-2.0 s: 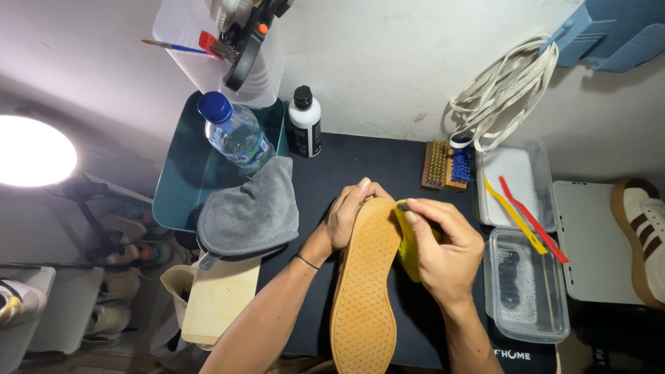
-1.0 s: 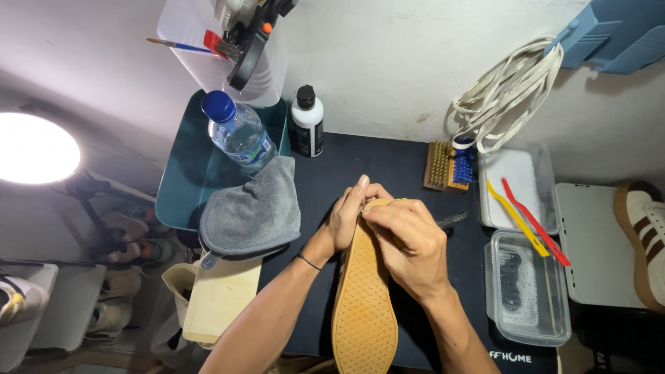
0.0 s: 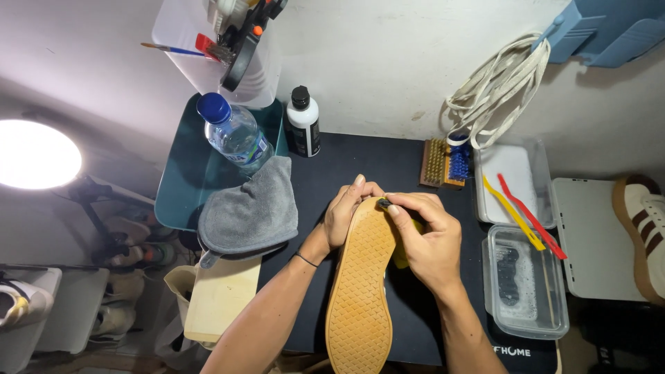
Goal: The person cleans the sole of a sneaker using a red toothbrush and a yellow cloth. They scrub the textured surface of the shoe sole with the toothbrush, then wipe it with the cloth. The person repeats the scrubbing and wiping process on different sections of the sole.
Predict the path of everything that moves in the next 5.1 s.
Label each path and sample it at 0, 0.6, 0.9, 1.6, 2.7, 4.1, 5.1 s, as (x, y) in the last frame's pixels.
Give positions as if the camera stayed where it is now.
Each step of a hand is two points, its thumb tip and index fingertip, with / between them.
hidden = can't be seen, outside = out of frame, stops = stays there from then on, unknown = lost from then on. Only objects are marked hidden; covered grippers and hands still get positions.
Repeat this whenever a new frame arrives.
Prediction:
yellow cloth with dark edge: (401, 247) (405, 253) (404, 258) (405, 260) (411, 260) (429, 203) (414, 211)
right hand: (390, 207)/(389, 197) (399, 216)/(397, 212) (403, 231)/(400, 230) (400, 227)/(401, 226) (400, 219)/(403, 220) (368, 212)/(365, 211) (384, 235)/(379, 231)

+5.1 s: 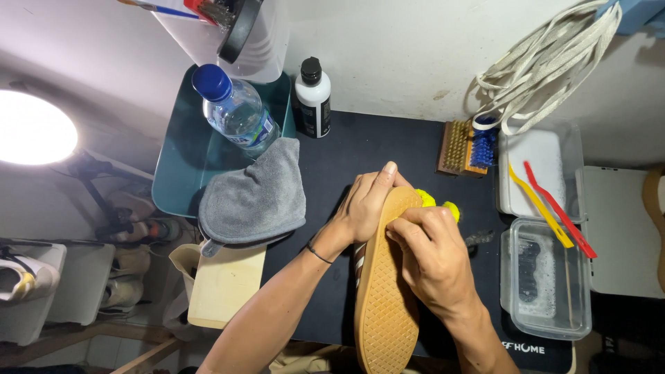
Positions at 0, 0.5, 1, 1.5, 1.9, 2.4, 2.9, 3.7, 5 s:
yellow cloth with dark edge: (434, 205) (438, 207) (428, 199) (422, 199) (425, 201) (439, 212) (435, 211) hidden (424, 246)
right hand: (399, 229)/(394, 225) (409, 226)/(397, 228) (416, 221)/(405, 223) (407, 214)/(405, 220) (407, 213)/(408, 220) (388, 229)/(389, 232) (385, 246)/(382, 243) (405, 197)/(404, 201) (425, 210)/(419, 207)

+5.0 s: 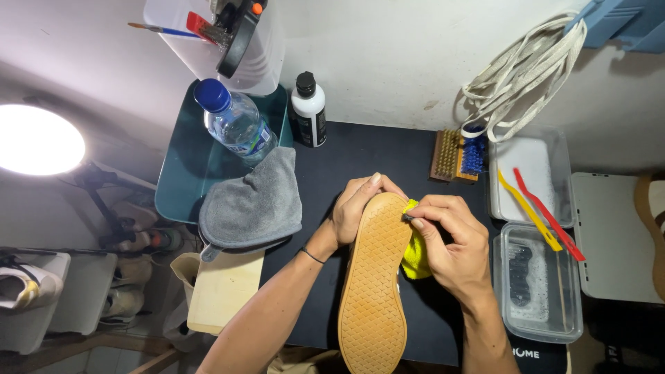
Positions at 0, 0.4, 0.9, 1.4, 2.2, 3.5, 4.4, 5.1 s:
sneaker with tan gum sole: (373, 283) (372, 282) (370, 286) (371, 287) (388, 290) stops
yellow cloth with dark edge: (415, 249) (420, 253) (414, 156) (397, 162) stops
yellow toothbrush-style brush: (530, 211) (530, 211) (530, 211) (530, 211) (530, 211) (535, 216) (541, 204) (536, 232)
left hand: (377, 175)/(407, 196) (378, 174)/(404, 202) (370, 175)/(403, 195) (371, 174)/(405, 195) (397, 177)/(426, 204) stops
right hand: (416, 215)/(410, 212) (426, 225)/(417, 225) (464, 137)/(460, 132) (431, 180)/(430, 169) (564, 205)/(556, 199) (570, 237)/(565, 227) (541, 211)/(536, 199) (542, 245)/(534, 225)

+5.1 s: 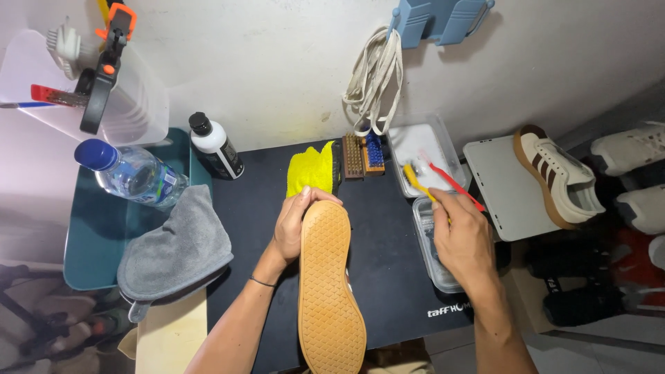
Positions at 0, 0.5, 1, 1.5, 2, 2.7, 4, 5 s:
sneaker with tan gum sole: (327, 288) (328, 288) (327, 289) (330, 289) (331, 289) (324, 287) (310, 274) (304, 275)
yellow toothbrush-style brush: (430, 197) (436, 191) (443, 197) (445, 248) (447, 245) (457, 239) (358, 252) (314, 234)
left hand: (306, 188)/(341, 199) (306, 187)/(341, 198) (305, 186)/(340, 197) (312, 189)/(344, 205) (313, 189)/(345, 205) (299, 185)/(332, 205) (274, 175)/(314, 195) (290, 176)/(321, 199)
right hand: (439, 206)/(430, 192) (443, 205)/(436, 183) (454, 216)/(446, 194) (453, 261)/(444, 248) (455, 259)/(448, 246) (464, 251)/(460, 237) (376, 255)/(360, 246) (294, 249)/(302, 243)

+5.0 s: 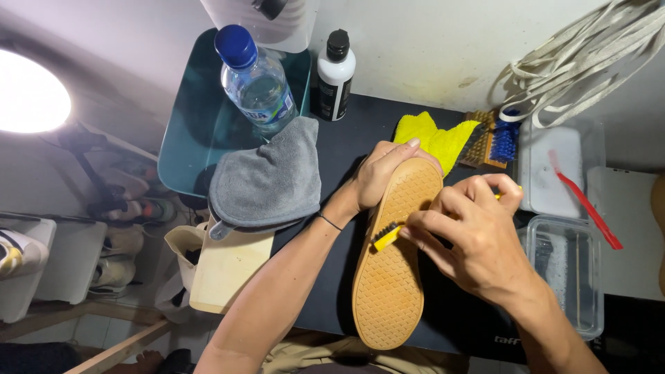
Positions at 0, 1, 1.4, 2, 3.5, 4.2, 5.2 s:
yellow toothbrush-style brush: (431, 219) (444, 208) (447, 213) (462, 197) (456, 224) (455, 229) (456, 233)
right hand: (401, 227)/(413, 224) (398, 223)/(413, 219) (398, 220)/(412, 220) (412, 196)/(428, 198) (407, 226)/(425, 231) (410, 236)/(423, 232) (423, 234)/(423, 223)

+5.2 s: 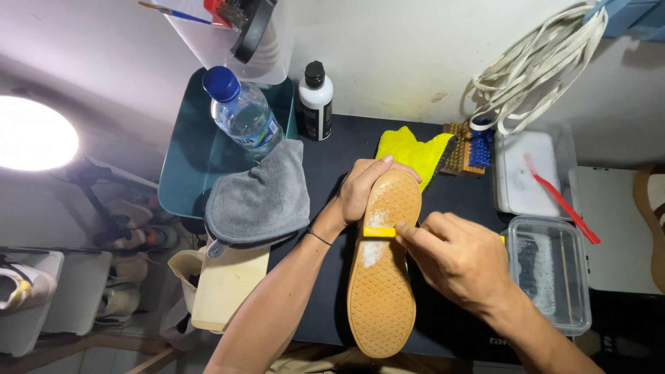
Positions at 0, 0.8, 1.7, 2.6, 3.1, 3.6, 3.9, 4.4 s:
yellow toothbrush-style brush: (432, 235) (423, 249) (434, 246) (448, 247) (449, 253) (446, 252) (435, 255) (437, 247)
left hand: (389, 155)/(417, 183) (391, 157)/(416, 184) (392, 158)/(415, 185) (392, 159)/(415, 187) (391, 159)/(415, 186) (394, 158)/(415, 184) (394, 157)/(417, 183) (410, 152)/(403, 190)
right hand: (402, 238)/(402, 228) (392, 257)/(405, 256) (406, 255)/(408, 247) (418, 251)/(422, 243) (418, 258)/(423, 251) (416, 257)/(421, 252) (407, 266)/(406, 256) (412, 251)/(412, 254)

